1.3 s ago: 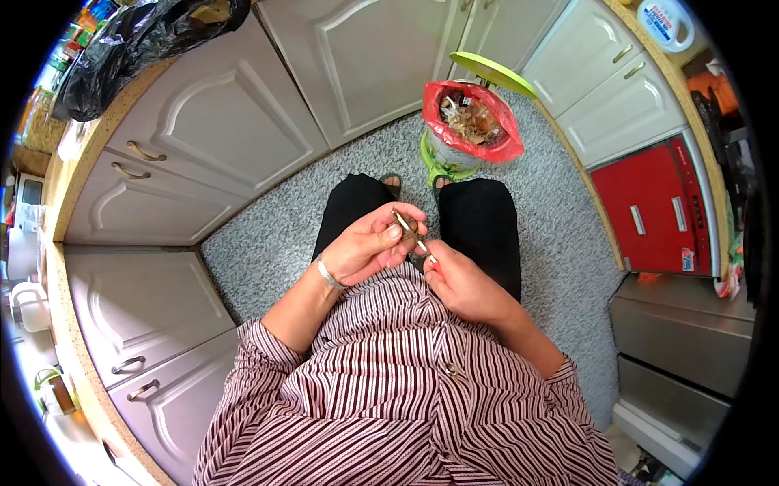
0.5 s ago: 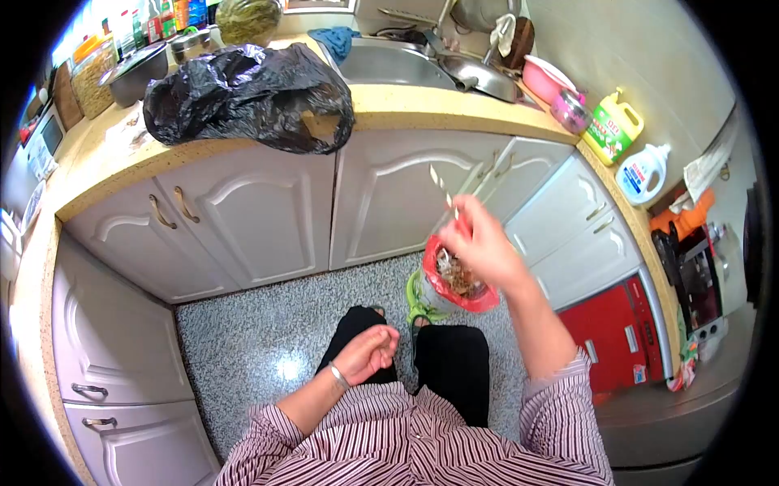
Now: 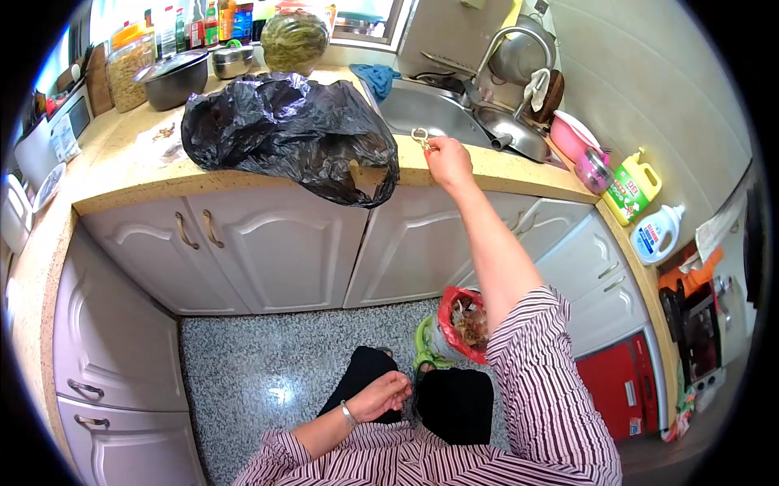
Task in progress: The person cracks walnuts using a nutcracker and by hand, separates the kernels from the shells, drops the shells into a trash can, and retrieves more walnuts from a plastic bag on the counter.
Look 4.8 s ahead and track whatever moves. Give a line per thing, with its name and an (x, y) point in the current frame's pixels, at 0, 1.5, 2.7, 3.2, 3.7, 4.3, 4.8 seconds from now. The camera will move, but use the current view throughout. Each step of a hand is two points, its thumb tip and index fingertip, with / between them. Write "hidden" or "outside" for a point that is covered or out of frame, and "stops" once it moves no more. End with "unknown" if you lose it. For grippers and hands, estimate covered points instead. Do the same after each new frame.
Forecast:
brown walnut in its shell: hidden (476, 403) (456, 404) (447, 417) stops
left hand: (404, 380)/(407, 383) (477, 405)/(471, 400) (453, 408)/(462, 399) (447, 420)/(455, 414) (443, 424)/(450, 419) (442, 420)/(448, 418) (435, 422)/(442, 419)
right hand: (429, 149)/(427, 146) (482, 406)/(479, 397) (473, 409)/(470, 400) (448, 428)/(451, 412) stops

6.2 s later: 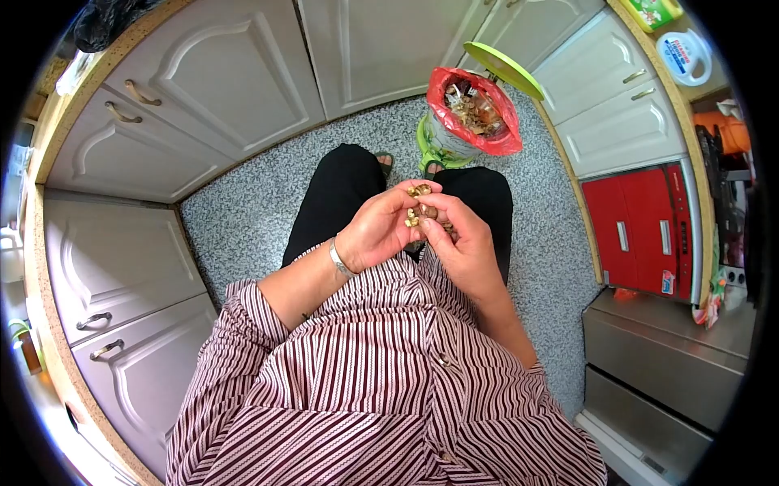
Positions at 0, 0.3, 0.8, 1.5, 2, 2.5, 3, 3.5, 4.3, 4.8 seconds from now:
brown walnut in its shell: (424, 209) (429, 204) (435, 205) (438, 203) (442, 207) (440, 208) (421, 199) (416, 201) (439, 203) (440, 202)
pale walnut kernel pieces: (411, 220) (415, 220) (411, 201) (407, 202) (410, 212) (409, 196) (413, 208) (410, 217) (416, 229) (407, 209)
left hand: (413, 195)/(436, 188) (417, 197)/(437, 189) (434, 201)/(440, 202) (428, 198)/(433, 198) (420, 190)/(434, 189) (432, 195)/(438, 191) (414, 180)/(435, 183) (404, 170)/(426, 196) (431, 201)/(442, 201) (430, 205)/(429, 206)
right hand: (430, 225)/(426, 200) (448, 210)/(432, 195) (447, 212)/(434, 195) (437, 213)/(438, 195) (465, 214)/(445, 191) (465, 193)/(435, 194) (462, 198)/(448, 205) (436, 212)/(432, 189) (444, 215)/(441, 190) (440, 218)/(444, 192)

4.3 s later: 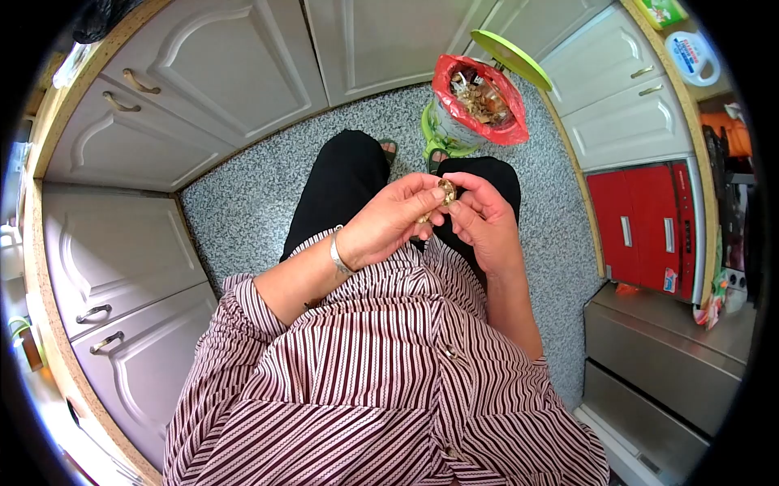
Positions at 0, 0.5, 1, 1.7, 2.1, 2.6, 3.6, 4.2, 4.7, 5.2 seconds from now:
brown walnut in its shell: (447, 192) (447, 191) (443, 199) (433, 207) (473, 191) (473, 210) (471, 211) (436, 219) (509, 109) hidden
pale walnut kernel pieces: (422, 219) (413, 197) (415, 202) (418, 210) (399, 198) (402, 196) (395, 209) (409, 225) (390, 205) (353, 173)
left hand: (438, 190)/(449, 190) (436, 194)/(436, 195) (428, 191)/(435, 195) (414, 174)/(435, 189) (397, 164)/(421, 183) (390, 156)/(441, 151) (402, 188)/(440, 148) (430, 191)/(454, 184) (404, 166)/(420, 171) (344, 145)/(360, 146)
right hand: (451, 205)/(448, 178) (447, 207)/(452, 181) (446, 211)/(448, 193) (439, 223)/(436, 196) (484, 198)/(473, 175) (445, 195)/(444, 180) (480, 183)/(463, 174) (415, 220)/(411, 204) (527, 96)/(515, 97) (478, 166)/(485, 148)

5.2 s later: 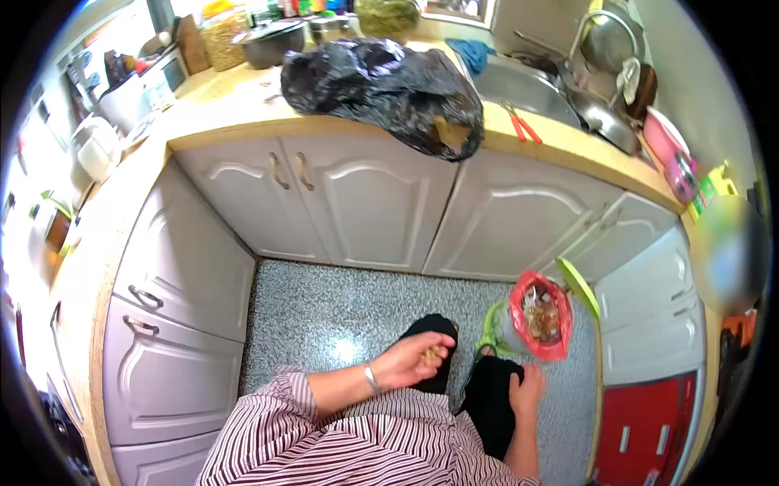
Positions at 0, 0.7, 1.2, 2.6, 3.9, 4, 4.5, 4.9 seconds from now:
red-handled metal nutcracker: (519, 122) (519, 122) (519, 122) (519, 122) (519, 122) (519, 122) (513, 116) (540, 219)
pale walnut kernel pieces: (431, 355) (268, 80) hidden (271, 76) (271, 76) (271, 76) (271, 76) hidden
brown walnut in its shell: hidden hidden hidden hidden hidden hidden (404, 99) (461, 227)
black plastic bag: (385, 92) (385, 92) (385, 92) (380, 81) (371, 82) (373, 80) (372, 90) (372, 90)
left hand: (439, 339)/(449, 344) (260, 69)/(260, 72) (269, 78)/(274, 65) (421, 86)/(427, 83) (415, 94)/(415, 87) (413, 93)/(415, 88) (414, 109)/(414, 89) (446, 218)/(467, 206)
right hand: (516, 375)/(526, 364) (519, 370)/(526, 355) (519, 372)/(527, 365) (524, 363)/(534, 351) (531, 324)/(541, 312) (549, 270)/(557, 249) (519, 132)/(520, 123) (538, 229)/(544, 227)

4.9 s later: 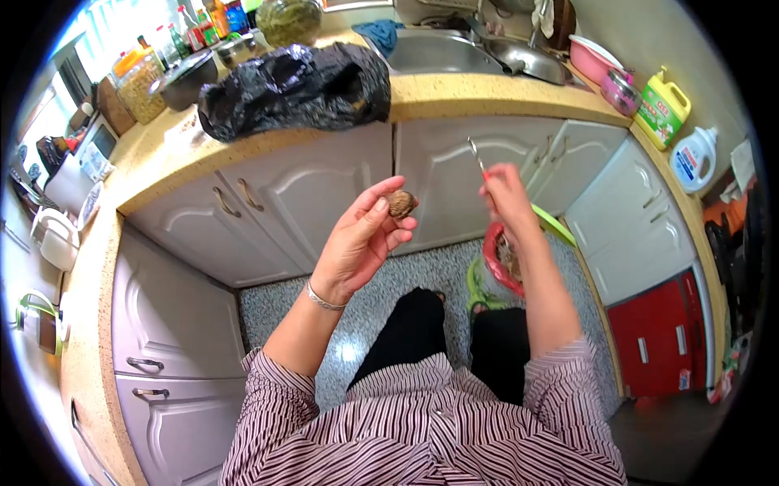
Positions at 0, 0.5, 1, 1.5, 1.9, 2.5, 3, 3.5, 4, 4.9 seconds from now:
red-handled metal nutcracker: (483, 171) (502, 327) (502, 345) (495, 350) (494, 352) (490, 352) (481, 358) (468, 367) (470, 362) (465, 361)
brown walnut in its shell: (400, 204) (476, 304) (496, 329) (486, 332) (488, 331) (484, 330) (477, 337) (464, 348) (466, 343) (457, 342)
left hand: (383, 201)/(402, 182) (471, 305)/(478, 286) (493, 335)/(497, 299) (488, 338)/(493, 321) (491, 337)/(496, 317) (487, 335)/(492, 318) (479, 338)/(485, 326) (465, 322)/(472, 335) (460, 323)/(474, 330) (447, 315)/(466, 331)
right hand: (483, 181)/(489, 178) (499, 336)/(500, 333) (499, 372)/(503, 356) (495, 383)/(497, 361) (495, 384)/(496, 362) (488, 383)/(488, 361) (477, 376)/(483, 360) (467, 378)/(466, 364) (463, 378)/(464, 366) (465, 382)/(458, 356)

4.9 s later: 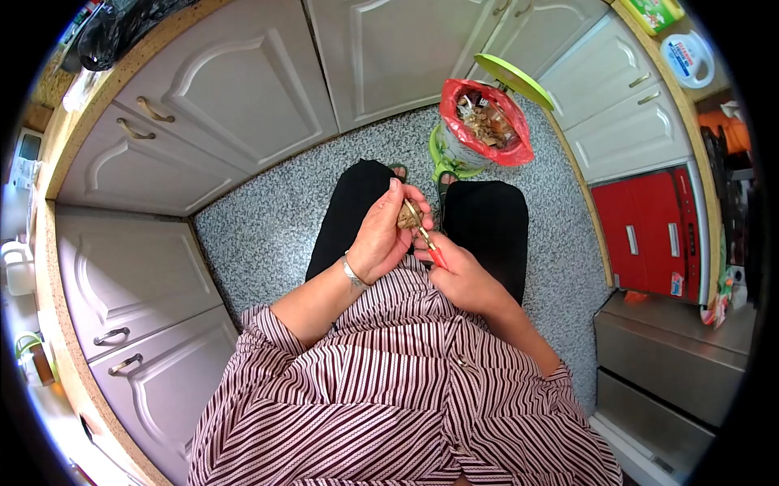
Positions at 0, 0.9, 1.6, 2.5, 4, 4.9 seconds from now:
red-handled metal nutcracker: (427, 239) outside outside hidden hidden hidden
brown walnut in its shell: (409, 215) (396, 206) (406, 190) (478, 195) (464, 234) (463, 233)
left hand: (390, 180)/(420, 198) (392, 185)/(407, 199) (395, 173)/(412, 178) (468, 192)/(473, 185) (444, 219)/(456, 214) (441, 214)/(448, 210)
right hand: (431, 269)/(417, 234) outside outside (478, 208)/(478, 184) (482, 225)/(478, 222) (451, 231)/(455, 214)

